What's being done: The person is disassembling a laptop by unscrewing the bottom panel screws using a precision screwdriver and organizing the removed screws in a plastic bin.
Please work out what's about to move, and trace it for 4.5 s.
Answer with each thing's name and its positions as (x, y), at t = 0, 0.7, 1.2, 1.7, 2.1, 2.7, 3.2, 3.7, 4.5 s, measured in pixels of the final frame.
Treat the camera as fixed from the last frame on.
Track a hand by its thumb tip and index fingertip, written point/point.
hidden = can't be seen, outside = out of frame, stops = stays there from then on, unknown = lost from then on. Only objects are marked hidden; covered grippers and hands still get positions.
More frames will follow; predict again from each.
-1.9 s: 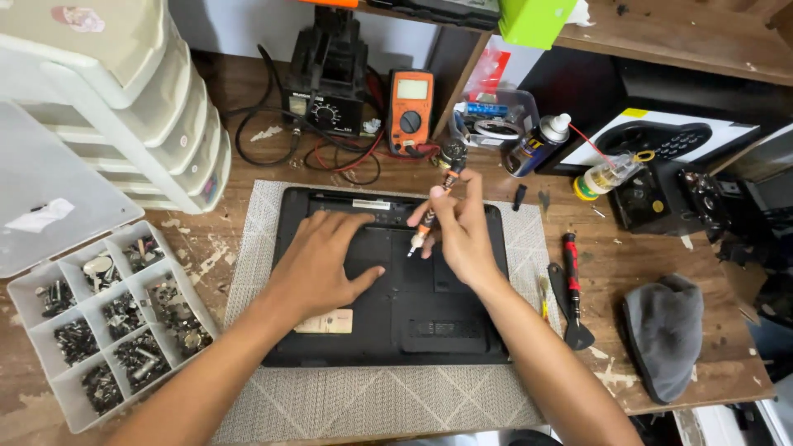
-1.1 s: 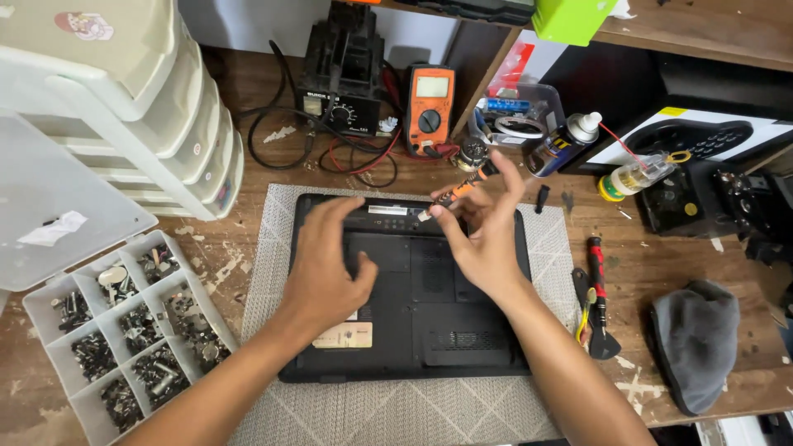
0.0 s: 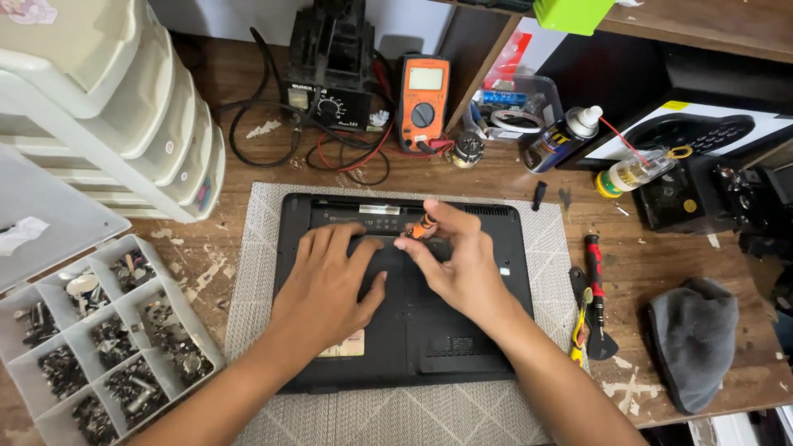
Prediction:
left hand: (379, 278)/(377, 246) (417, 205)/(428, 165) (427, 229)/(445, 212) (429, 221)/(427, 196) (423, 223)/(433, 201) (440, 232)/(443, 219) (437, 232)/(437, 214) (437, 229)/(436, 209) (428, 235)/(438, 201)
right hand: (406, 244)/(433, 202) (411, 240)/(421, 181) (411, 247)/(419, 184) (405, 236)/(400, 246) (415, 237)/(405, 236) (409, 255)/(406, 252) (405, 250)/(400, 230) (413, 252)/(412, 236) (412, 236)/(399, 236)

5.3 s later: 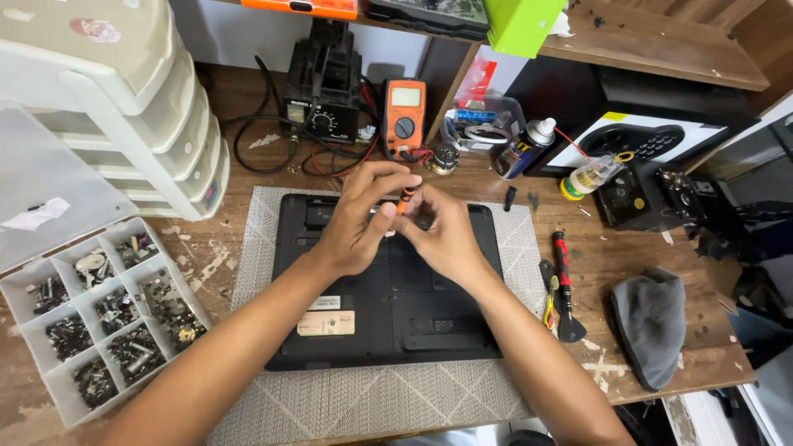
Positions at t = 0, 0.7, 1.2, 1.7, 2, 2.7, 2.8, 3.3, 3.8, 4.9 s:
left hand: (392, 206)/(419, 181) (348, 240)/(366, 230) (358, 253)/(374, 235) (358, 254)/(373, 232) (356, 253)/(374, 231) (370, 251)/(374, 233) stops
right hand: (389, 220)/(408, 214) (395, 226)/(408, 180) (391, 229)/(406, 181) (399, 222)/(417, 173) (399, 222)/(424, 167) (393, 232)/(394, 186) (392, 234)/(395, 187) (393, 228)/(398, 179) (394, 222)/(410, 172) (398, 229)/(410, 186)

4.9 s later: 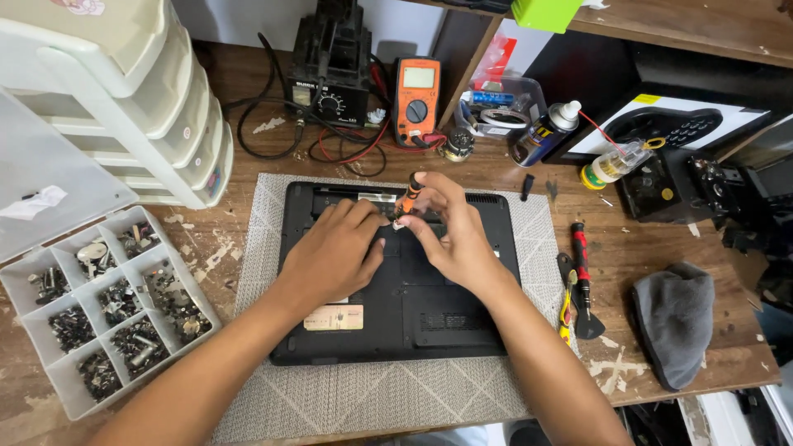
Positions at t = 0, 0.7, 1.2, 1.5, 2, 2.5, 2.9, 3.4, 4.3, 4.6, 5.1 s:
orange and black precision screwdriver: (408, 202) (416, 199) (418, 198) (414, 198) (416, 200) (416, 198) (413, 202) (444, 200) (418, 216) (413, 218) (404, 223)
right hand: (409, 222)/(422, 176) (403, 220)/(433, 173) (406, 221)/(434, 174) (412, 217)/(431, 169) (405, 225)/(429, 173) (403, 224)/(431, 173) (412, 221)/(429, 173) (422, 217)/(479, 166) (398, 234)/(437, 191) (395, 237)/(429, 195) (394, 242)/(407, 200)

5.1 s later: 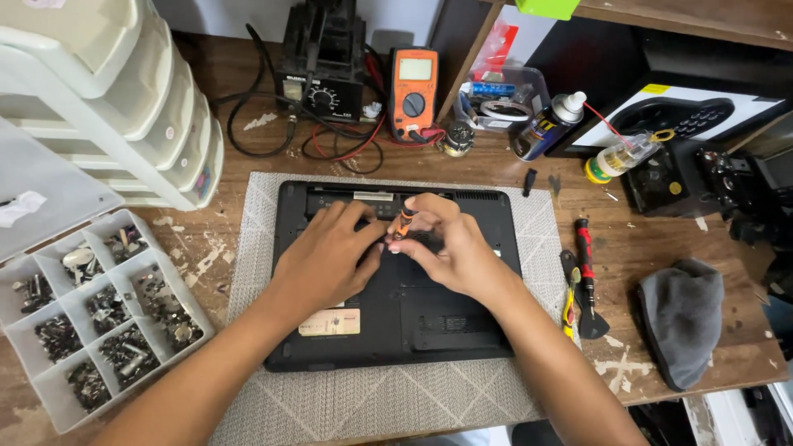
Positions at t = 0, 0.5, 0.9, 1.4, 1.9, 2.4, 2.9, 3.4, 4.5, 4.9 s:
right hand: (391, 244)/(404, 200) (395, 244)/(407, 203) (394, 239)/(412, 193) (397, 238)/(414, 187) (398, 238)/(414, 189) (401, 234)/(418, 181) (397, 238)/(419, 190) (403, 233)/(416, 184) stops

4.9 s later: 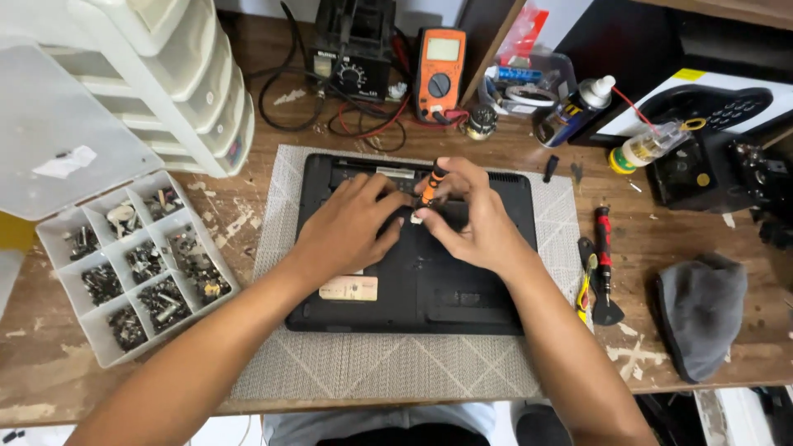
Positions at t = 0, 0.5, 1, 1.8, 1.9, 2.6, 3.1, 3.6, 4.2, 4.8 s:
right hand: (422, 211)/(440, 157) (422, 214)/(442, 166) (423, 209)/(438, 154) (420, 216)/(428, 167) (418, 223)/(425, 174) (424, 209)/(440, 160) (424, 212)/(436, 164) (430, 214)/(439, 163) (417, 219)/(436, 161) (427, 212)/(449, 157)

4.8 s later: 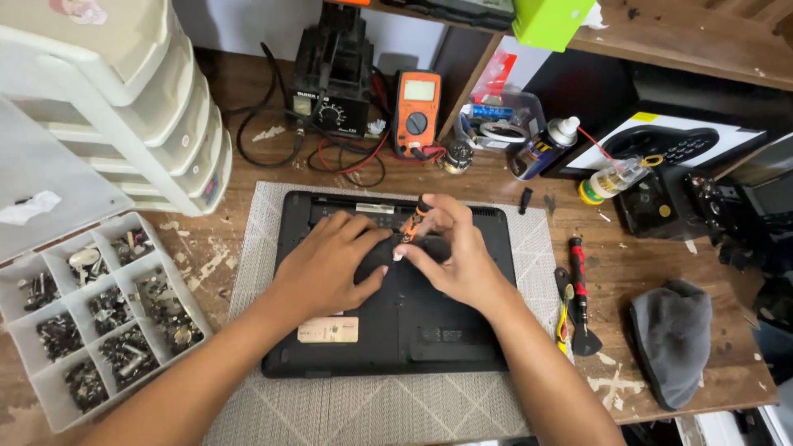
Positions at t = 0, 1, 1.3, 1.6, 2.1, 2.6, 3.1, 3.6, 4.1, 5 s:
orange and black precision screwdriver: (411, 227) (443, 207) (459, 201) (441, 214) (433, 222) (439, 213) (439, 220) (442, 228) (449, 240) (428, 237)
right hand: (405, 249)/(427, 197) (431, 223)/(476, 163) (435, 211)/(480, 160) (418, 223)/(463, 169) (413, 230)/(440, 194) (418, 217)/(450, 185) (410, 226)/(455, 198) (432, 216)/(463, 210) (442, 244)/(460, 238) (421, 233)/(418, 232)

